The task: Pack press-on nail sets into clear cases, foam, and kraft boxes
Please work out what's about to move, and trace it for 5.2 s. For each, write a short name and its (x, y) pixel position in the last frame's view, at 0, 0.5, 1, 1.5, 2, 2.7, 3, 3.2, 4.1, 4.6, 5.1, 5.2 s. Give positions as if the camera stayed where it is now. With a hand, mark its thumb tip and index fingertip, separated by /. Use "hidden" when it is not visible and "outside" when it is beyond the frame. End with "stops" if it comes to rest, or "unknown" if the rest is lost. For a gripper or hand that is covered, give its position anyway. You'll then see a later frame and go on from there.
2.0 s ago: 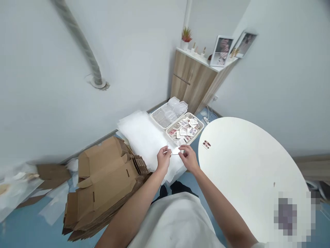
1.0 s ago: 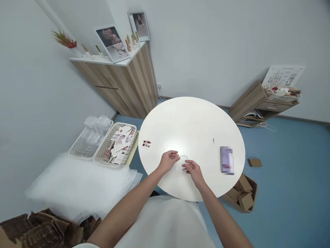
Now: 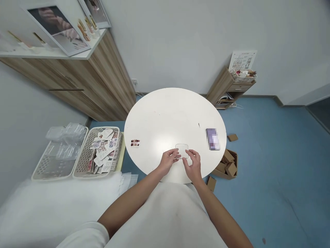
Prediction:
clear hinged plastic case: (181, 151) (188, 147) (188, 147) (187, 151) (187, 152) (188, 153) (187, 150) (187, 148) (179, 158) (176, 165) (173, 160) (174, 160)
left hand: (177, 151)/(179, 149) (184, 153)/(178, 142) (185, 158)/(181, 139) (185, 163)/(182, 144) (184, 162)/(181, 145) (182, 147)/(182, 145) (182, 148)/(182, 149) (180, 148)/(180, 149) (176, 169)/(175, 150) (172, 167)/(172, 156) (171, 163)/(170, 156) (171, 163)/(170, 156)
right hand: (185, 158)/(185, 150) (195, 149)/(195, 146) (194, 148)/(193, 147) (192, 162)/(190, 149) (191, 161)/(190, 147) (193, 150)/(190, 142) (193, 149)/(193, 143) (190, 158)/(191, 146) (183, 161)/(186, 155) (183, 159)/(183, 158) (181, 157)/(179, 155) (181, 159)/(181, 156)

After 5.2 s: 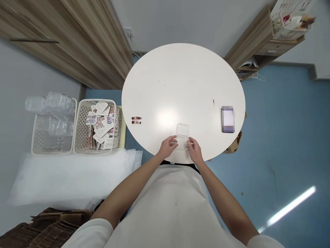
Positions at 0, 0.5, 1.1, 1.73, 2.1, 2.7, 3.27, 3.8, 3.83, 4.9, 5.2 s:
clear hinged plastic case: (181, 143) (185, 137) (187, 131) stops
card of dark red press-on nails: (136, 120) (136, 120) (136, 120) (136, 120) (136, 120) (137, 120) (139, 124) (175, 135) (177, 136) (187, 131) (187, 131)
left hand: (178, 145)/(177, 137) (183, 143)/(179, 132) (185, 138)/(181, 129) (182, 142)/(176, 131) (148, 141)/(148, 136) (135, 126)/(133, 115) (138, 129)/(135, 119) (171, 141)/(169, 129) (173, 142)/(171, 130) (182, 138)/(183, 126) (182, 138)/(183, 126)
right hand: (189, 143)/(188, 138) (190, 140)/(192, 134) (189, 139)/(192, 130) (192, 141)/(194, 131) (176, 137)/(177, 129) (142, 126)/(144, 115) (144, 130)/(145, 117) (179, 141)/(179, 125) (181, 142)/(182, 127) (192, 138)/(190, 127) (192, 137)/(190, 127)

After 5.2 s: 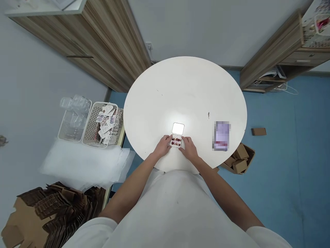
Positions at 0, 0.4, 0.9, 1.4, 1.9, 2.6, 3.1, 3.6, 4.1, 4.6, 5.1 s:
clear hinged plastic case: (176, 140) (176, 140) (177, 142) (172, 149) (160, 153) (156, 156) (158, 156) (170, 158) (172, 158) (159, 153) (138, 138)
card of dark red press-on nails: (176, 141) (176, 141) (177, 143) (172, 150) (161, 154) (157, 156) (159, 155) (171, 158) (172, 158) (159, 153) (139, 139)
left hand: (170, 147)/(173, 135) (170, 148)/(172, 135) (174, 148)/(170, 138) (169, 150)/(167, 143) (154, 153)/(158, 145) (148, 156)/(154, 148) (150, 155)/(155, 148) (163, 164)/(166, 153) (165, 165)/(165, 155) (154, 162)/(152, 151) (133, 144)/(134, 138)
right hand: (180, 148)/(181, 138) (181, 148)/(181, 138) (181, 149)/(183, 138) (177, 155)/(178, 145) (169, 153)/(170, 146) (165, 158)/(166, 150) (165, 162)/(169, 154) (174, 167)/(179, 155) (177, 166)/(181, 157) (164, 161)/(167, 151) (141, 145)/(144, 136)

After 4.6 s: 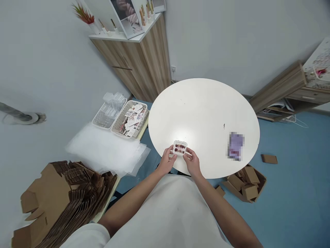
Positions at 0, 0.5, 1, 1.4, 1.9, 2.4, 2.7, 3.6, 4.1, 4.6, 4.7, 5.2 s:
clear hinged plastic case: (179, 148) (161, 134) (154, 122) (155, 120) stops
card of dark red press-on nails: (179, 148) (161, 134) (154, 122) (155, 120) stops
white foam wrapping sheet: hidden hidden hidden hidden hidden hidden hidden (113, 153) (109, 149) (105, 149) (104, 148) (114, 148)
left hand: (175, 155)/(173, 145) (157, 137)/(157, 133) (149, 123)/(151, 122) (150, 122)/(151, 120) (150, 124)/(150, 122) (150, 148)/(150, 145) (136, 160)/(137, 157) (116, 159)/(116, 156) (117, 151)/(117, 152) (115, 155)/(114, 154) (115, 157)/(114, 155) (116, 159)/(113, 156)
right hand: (184, 155)/(186, 148) (164, 138)/(166, 133) (154, 125)/(157, 121) (154, 124)/(160, 120) (155, 127)/(161, 122) (159, 149)/(160, 146) (151, 156)/(151, 154) (121, 156)/(123, 151) (118, 147)/(120, 143) (110, 145)/(109, 143) (107, 144)/(105, 143) (120, 143)/(117, 141)

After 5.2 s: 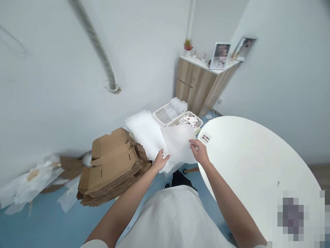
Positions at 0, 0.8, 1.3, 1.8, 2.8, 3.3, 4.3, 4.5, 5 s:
clear hinged plastic case: (206, 138) (206, 138) (206, 138) (206, 138) (206, 138) (206, 138) (221, 156) (234, 175) (236, 190)
card of dark red press-on nails: (206, 138) (206, 138) (206, 138) (206, 138) (206, 138) (206, 138) (221, 156) (234, 175) (235, 191)
white foam wrapping sheet: (178, 145) (239, 183) (238, 183) (238, 180) stops
left hand: (169, 154)/(164, 149) (221, 172)/(220, 174) (224, 175)/(224, 177) (225, 174)/(223, 168) (227, 185)/(229, 176) (204, 150)/(202, 143) (214, 159)/(216, 155) (227, 176)/(228, 173) (228, 193)/(230, 189)
right hand: (192, 144)/(188, 141) (262, 198)/(260, 191) (252, 197)/(255, 189) (253, 198)/(262, 189) (248, 200)/(249, 190) (213, 164)/(213, 157) (219, 166)/(224, 160) (235, 187)/(237, 179) (239, 205)/(239, 195)

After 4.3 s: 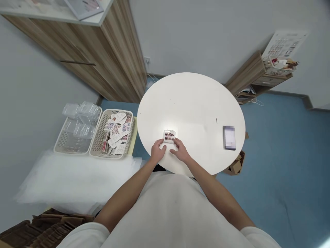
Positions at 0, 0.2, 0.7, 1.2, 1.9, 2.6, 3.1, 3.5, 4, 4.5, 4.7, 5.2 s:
clear hinged plastic case: (169, 136) (187, 144) (195, 154) (195, 153) (193, 159) (193, 161) (195, 157) (192, 150) (191, 149) (197, 152) stops
card of dark red press-on nails: (169, 136) (187, 144) (195, 155) (195, 153) (193, 159) hidden hidden hidden hidden hidden hidden hidden
white foam wrapping sheet: (190, 138) (190, 138) (190, 138) (190, 138) (192, 146) (190, 151) (192, 146) stops
left hand: (165, 145)/(164, 139) (181, 152)/(181, 146) (189, 163)/(189, 156) (189, 164)/(193, 155) (189, 168)/(192, 160) (189, 164)/(192, 160) (190, 159)/(191, 155) (187, 147)/(187, 146) (185, 148)/(188, 144) (188, 157)/(193, 151) stops
right hand: (171, 150)/(173, 138) (190, 156)/(190, 146) (199, 164)/(197, 155) (200, 161)/(204, 154) (200, 160)/(203, 159) (194, 170)/(196, 158) (201, 158)/(197, 154) (198, 149)/(196, 146) (196, 148)/(194, 145) (202, 154)/(208, 148) (203, 154)/(206, 149) (203, 153)/(202, 151)

